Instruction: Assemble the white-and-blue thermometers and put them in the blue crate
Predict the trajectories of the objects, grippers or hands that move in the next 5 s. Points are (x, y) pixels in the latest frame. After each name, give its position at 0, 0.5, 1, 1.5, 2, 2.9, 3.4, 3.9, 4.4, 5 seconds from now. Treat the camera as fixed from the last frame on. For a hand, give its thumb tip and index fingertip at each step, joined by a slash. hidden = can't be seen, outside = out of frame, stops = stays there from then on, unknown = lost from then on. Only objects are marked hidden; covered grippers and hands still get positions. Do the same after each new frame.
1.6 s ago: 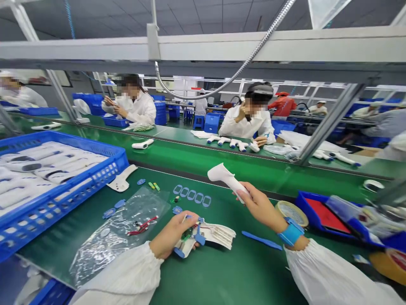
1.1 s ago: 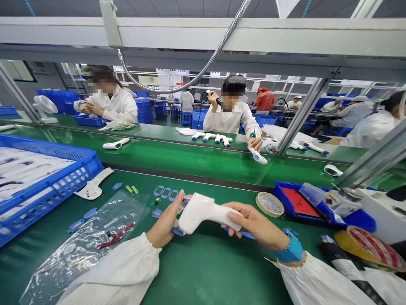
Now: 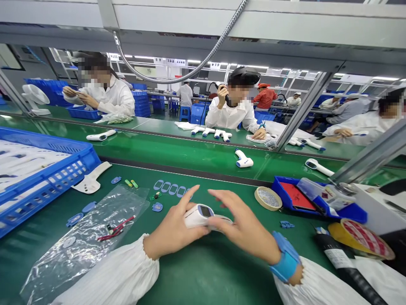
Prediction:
white-and-blue thermometer body: (203, 217) (203, 212) (205, 213) (215, 227) (215, 215) (125, 258) (141, 222) (171, 225) (184, 221) (196, 214)
blue oval cap: (157, 207) (157, 207) (157, 207) (157, 207) (157, 207) (157, 208) (171, 196) (185, 219) (195, 215) hidden
left hand: (207, 227)/(197, 185) (196, 213)/(199, 200) (197, 209)/(200, 199) (221, 236)/(205, 234) (221, 223)/(202, 223) (140, 246)/(145, 221) (144, 221)/(147, 207) (179, 234)/(182, 214) (189, 224)/(190, 215) (191, 220)/(192, 208)
right hand: (209, 217)/(208, 197) (209, 210)/(205, 198) (207, 200)/(204, 195) (230, 186)/(216, 212) (214, 172)/(208, 199) (156, 218)/(154, 222) (164, 198)/(161, 192) (183, 220)/(181, 215) (183, 222)/(177, 208) (185, 214)/(187, 203)

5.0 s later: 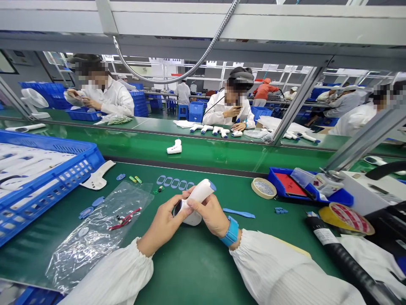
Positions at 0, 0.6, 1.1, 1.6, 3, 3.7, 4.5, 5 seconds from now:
white-and-blue thermometer body: (197, 201) (186, 194) (174, 229) (197, 222) hidden (209, 229) (209, 229) (204, 223)
black electric screwdriver: (339, 254) (339, 254) (339, 254) (339, 254) outside outside (361, 218) (337, 209)
left hand: (192, 206)/(193, 197) (162, 174)/(176, 183) (183, 174)/(182, 199) (197, 181)/(192, 196) (278, 185)/(273, 181) (265, 175)/(260, 180) (235, 237)/(239, 227) (236, 247)/(237, 218)
right hand: (187, 200)/(188, 192) (187, 197)/(196, 187) (148, 261)/(156, 258) (219, 217)/(216, 213) unknown

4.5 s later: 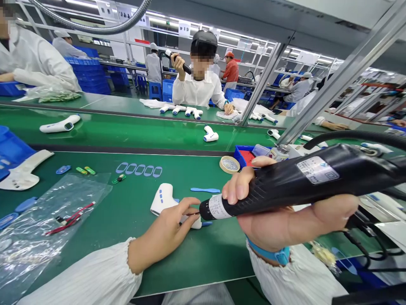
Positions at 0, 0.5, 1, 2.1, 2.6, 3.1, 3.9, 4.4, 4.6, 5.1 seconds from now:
white-and-blue thermometer body: (171, 206) (172, 206) (172, 206) (171, 205) (141, 205) (108, 226) (80, 250) (104, 231) (122, 223) (156, 213)
black electric screwdriver: (292, 183) (274, 176) (227, 172) (319, 210) (283, 199) (269, 195) stops
pair of green batteries: (86, 170) (86, 170) (86, 170) (86, 170) (86, 170) (84, 171) (81, 172) (87, 182) (113, 177) (156, 165)
left hand: (197, 215)/(202, 204) (198, 224)/(201, 196) (196, 227)/(198, 211) (193, 226)/(198, 209) (122, 158)/(131, 176) (69, 171)/(76, 196) (14, 200)/(40, 213) (52, 182)/(77, 192) (95, 173)/(111, 184) (147, 157)/(158, 175)
right hand: (363, 184)/(261, 162) (330, 184)/(247, 161) (245, 169)/(214, 162) (273, 214)/(265, 185) unknown

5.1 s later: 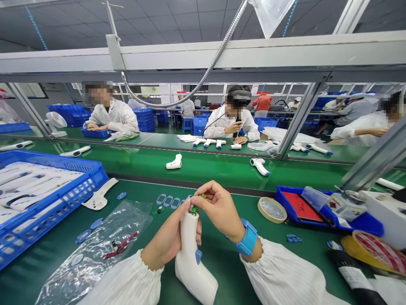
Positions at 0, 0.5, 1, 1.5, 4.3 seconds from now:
white-and-blue thermometer body: (190, 258) (187, 257) (185, 254) (177, 236) hidden
left hand: (189, 197)/(197, 216) (193, 202)/(198, 220) (182, 195)/(194, 221) (176, 201)/(191, 211) unknown
right hand: (192, 197)/(200, 193) (195, 206)/(199, 200) (186, 207)/(191, 213) (178, 217)/(169, 205) (134, 288)/(131, 278)

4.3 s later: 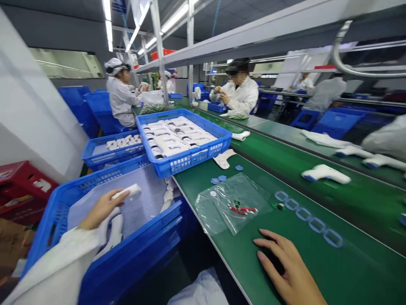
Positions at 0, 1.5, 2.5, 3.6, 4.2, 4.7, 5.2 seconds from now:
right hand: (260, 253)/(254, 241) outside outside outside outside outside outside

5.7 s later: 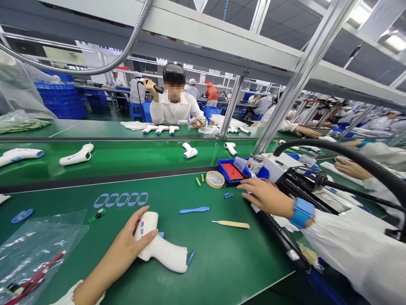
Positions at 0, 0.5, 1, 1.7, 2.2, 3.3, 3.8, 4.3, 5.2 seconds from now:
white-and-blue thermometer body: (159, 246) (173, 253) (173, 253) (156, 243) (157, 242) (157, 241) (148, 246) (146, 253) (137, 254)
black electric screwdriver: (280, 237) (282, 231) (340, 208) (195, 212) (184, 212) (292, 228) hidden hidden (259, 214)
blue plastic pry tool: (195, 210) (195, 210) (195, 210) (195, 210) (195, 210) (195, 210) (195, 210) (195, 210) (190, 237)
left hand: (157, 226)/(149, 207) (199, 173)/(197, 171) (207, 175)/(206, 173) (185, 272)/(187, 245) (186, 273)/(185, 249) (183, 269)/(187, 244) (186, 258)/(190, 235) (186, 259)/(190, 234) (173, 261)/(180, 236)
right hand: (244, 195)/(236, 190) (281, 227)/(263, 228) (342, 211)/(339, 184) (233, 205)/(197, 191) (216, 208)/(185, 200) (259, 235)/(258, 216) unknown

